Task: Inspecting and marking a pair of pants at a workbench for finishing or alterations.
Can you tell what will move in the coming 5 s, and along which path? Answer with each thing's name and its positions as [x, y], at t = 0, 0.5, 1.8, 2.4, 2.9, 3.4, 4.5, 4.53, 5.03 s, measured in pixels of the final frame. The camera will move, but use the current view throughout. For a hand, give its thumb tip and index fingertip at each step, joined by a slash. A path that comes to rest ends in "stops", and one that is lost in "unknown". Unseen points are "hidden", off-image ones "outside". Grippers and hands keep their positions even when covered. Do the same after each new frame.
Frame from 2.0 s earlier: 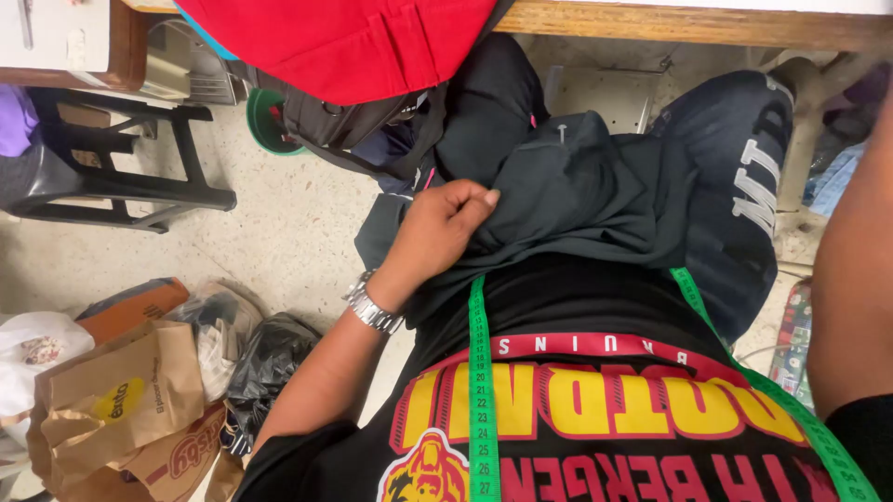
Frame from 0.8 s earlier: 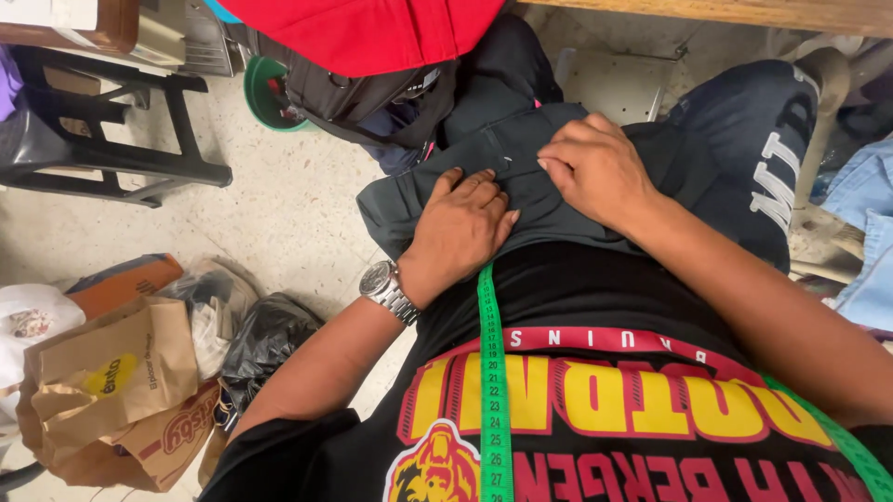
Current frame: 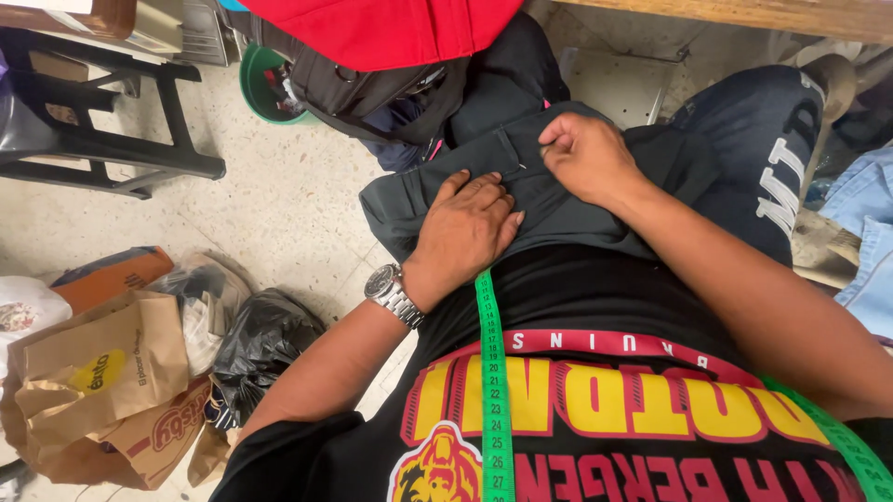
dark gray pants with pink trim: [544, 202] [542, 206] [547, 187] [564, 185] [574, 181] [547, 196] [549, 174] [549, 167] [537, 156]
blue-handled scissors: hidden hidden hidden hidden hidden [638, 182] [616, 187] [616, 187] [654, 205]
left hand: [522, 214]/[511, 201] [522, 216]/[508, 208] [524, 215]/[512, 208] [500, 150]/[480, 115] [520, 151]/[521, 137] [538, 178]/[545, 162] [538, 191]/[548, 174] [536, 191]/[546, 173] [547, 208]/[561, 194]
right hand: [544, 153]/[543, 140] [502, 142]/[507, 142] [543, 91]/[549, 89] unknown

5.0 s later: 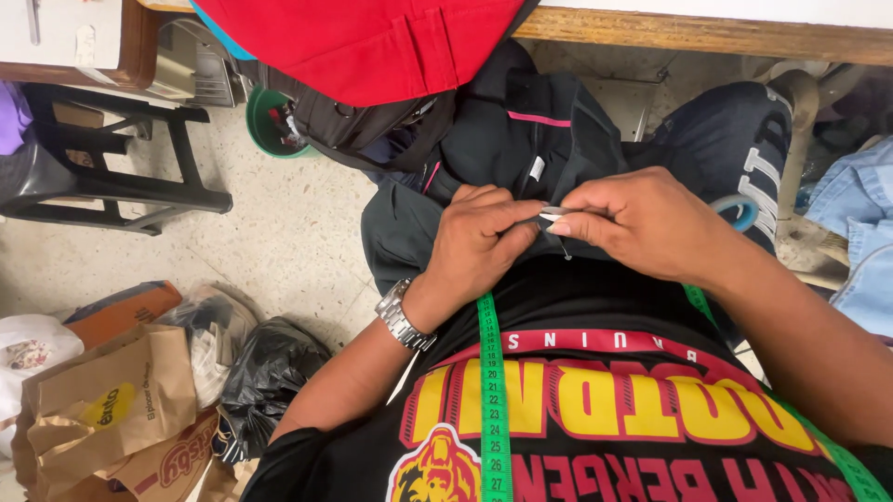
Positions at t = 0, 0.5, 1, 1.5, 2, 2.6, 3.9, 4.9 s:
dark gray pants with pink trim: [523, 174] [532, 180] [525, 169] [555, 193] [516, 243] [494, 257] [478, 255] [472, 252]
left hand: [535, 221]/[548, 208] [526, 219]/[537, 202] [526, 211]/[523, 217] [521, 220]/[515, 208] [567, 377]/[577, 339] [386, 278]/[370, 266] [335, 253]/[329, 248] [361, 248]/[363, 255]
right hand: [556, 225]/[565, 229] [571, 213]/[583, 220] [570, 175]/[571, 174] outside/[803, 17] [454, 194]/[468, 139] [518, 243]/[490, 224] [519, 249]/[525, 230] [518, 225]/[522, 201]

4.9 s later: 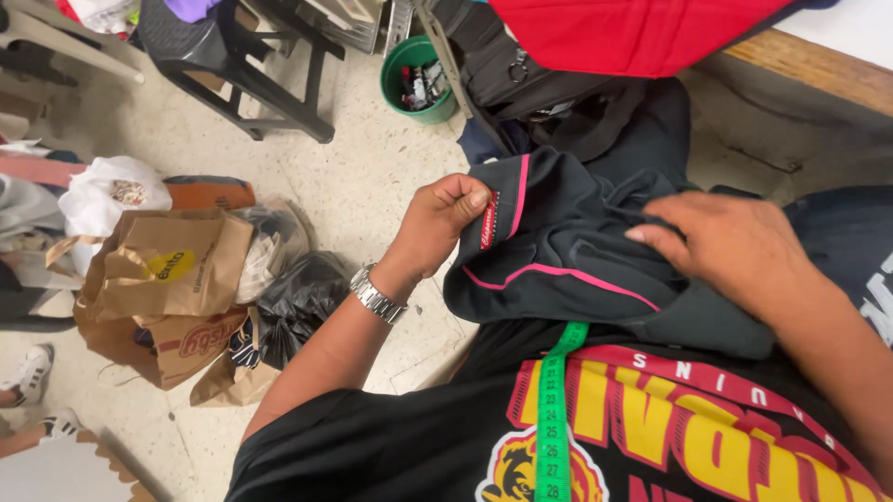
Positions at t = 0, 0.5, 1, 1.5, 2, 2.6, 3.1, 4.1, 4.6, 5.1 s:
dark gray pants with pink trim: [586, 244] [667, 233] [681, 202] [676, 209] [654, 196] [650, 186] [654, 184] [660, 206] [641, 151] [650, 170]
blue-handled scissors: hidden outside outside outside outside [747, 269] [755, 263] outside hidden hidden
left hand: [488, 199]/[485, 206] [546, 213]/[548, 215] [577, 222]/[575, 231] [548, 227]/[547, 235] [564, 226]/[560, 233] [584, 232]/[578, 236] [589, 237]/[582, 240] [585, 238]/[600, 225] [558, 279]/[599, 193] [630, 240]/[614, 229]
right hand: [641, 236]/[650, 217] outside [830, 120]/[839, 119] [808, 110]/[798, 120] outside [642, 262]/[661, 263] [639, 252]/[653, 253] outside unknown

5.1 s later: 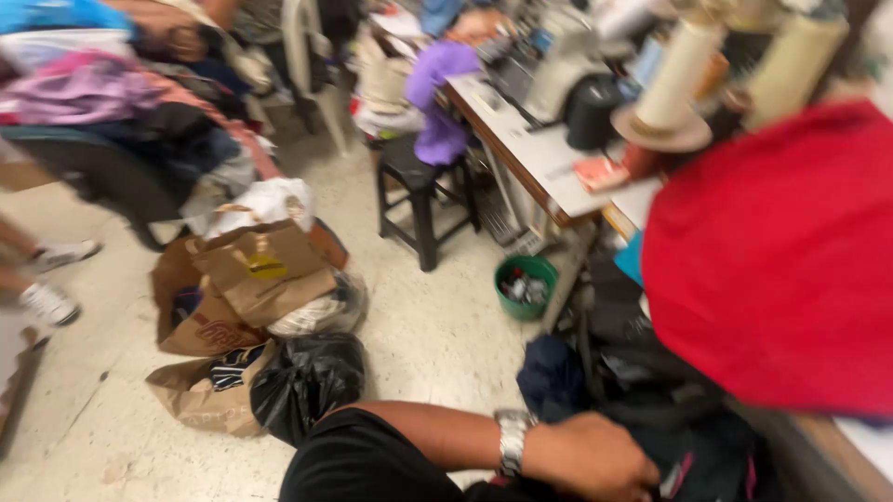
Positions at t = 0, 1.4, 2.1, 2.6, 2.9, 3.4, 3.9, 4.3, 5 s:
dark gray pants with pink trim: [684, 453] outside outside outside outside outside outside outside outside
left hand: [645, 500]/[633, 483] [649, 473]/[608, 444] outside outside outside outside outside outside outside
right hand: outside/[773, 485] outside outside outside outside outside outside outside outside

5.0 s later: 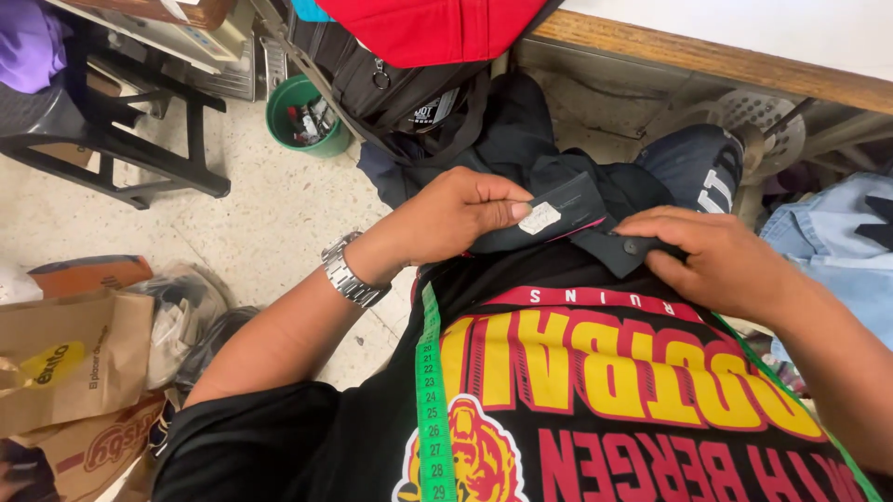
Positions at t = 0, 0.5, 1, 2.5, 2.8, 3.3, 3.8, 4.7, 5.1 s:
dark gray pants with pink trim: [544, 195] [533, 190] [541, 186] [534, 177] [494, 175] [480, 190] [490, 186] [491, 182] [473, 185]
left hand: [527, 211]/[537, 218] [519, 247]/[548, 229] [551, 229]/[559, 223] [577, 253]/[570, 260] [591, 244]/[590, 242] [594, 274]/[599, 261] [589, 277]/[581, 263] [593, 246]/[590, 234] [595, 190]/[593, 192]
right hand: [654, 254]/[619, 232] [628, 238]/[614, 232] [623, 233]/[606, 230] [626, 238]/[620, 250] [620, 252]/[608, 253] [642, 241]/[629, 258] [621, 239]/[613, 231] [619, 222]/[613, 224] [620, 171]/[607, 169]

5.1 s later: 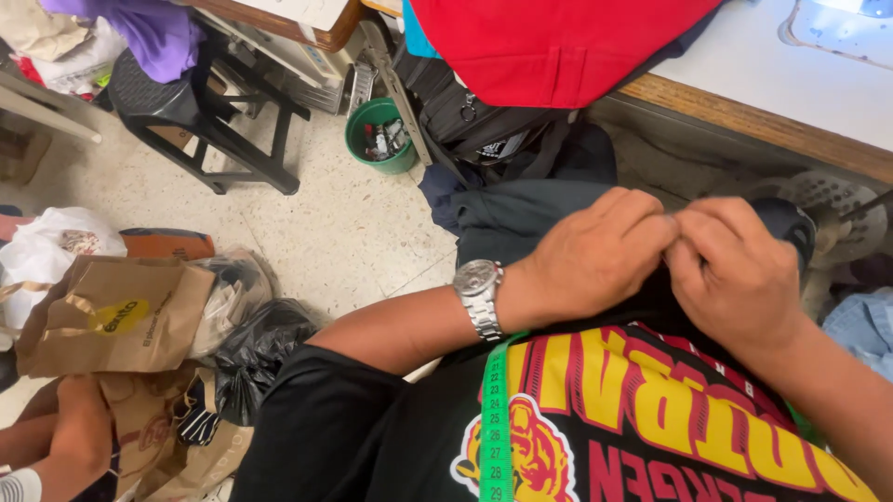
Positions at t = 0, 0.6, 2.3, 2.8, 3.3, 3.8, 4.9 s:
dark gray pants with pink trim: [544, 216] [565, 211] hidden outside outside [675, 84] [602, 94]
left hand: [664, 238]/[662, 239] [423, 148]/[438, 134] unknown
right hand: [688, 225]/[676, 221] [745, 230]/[718, 184] unknown

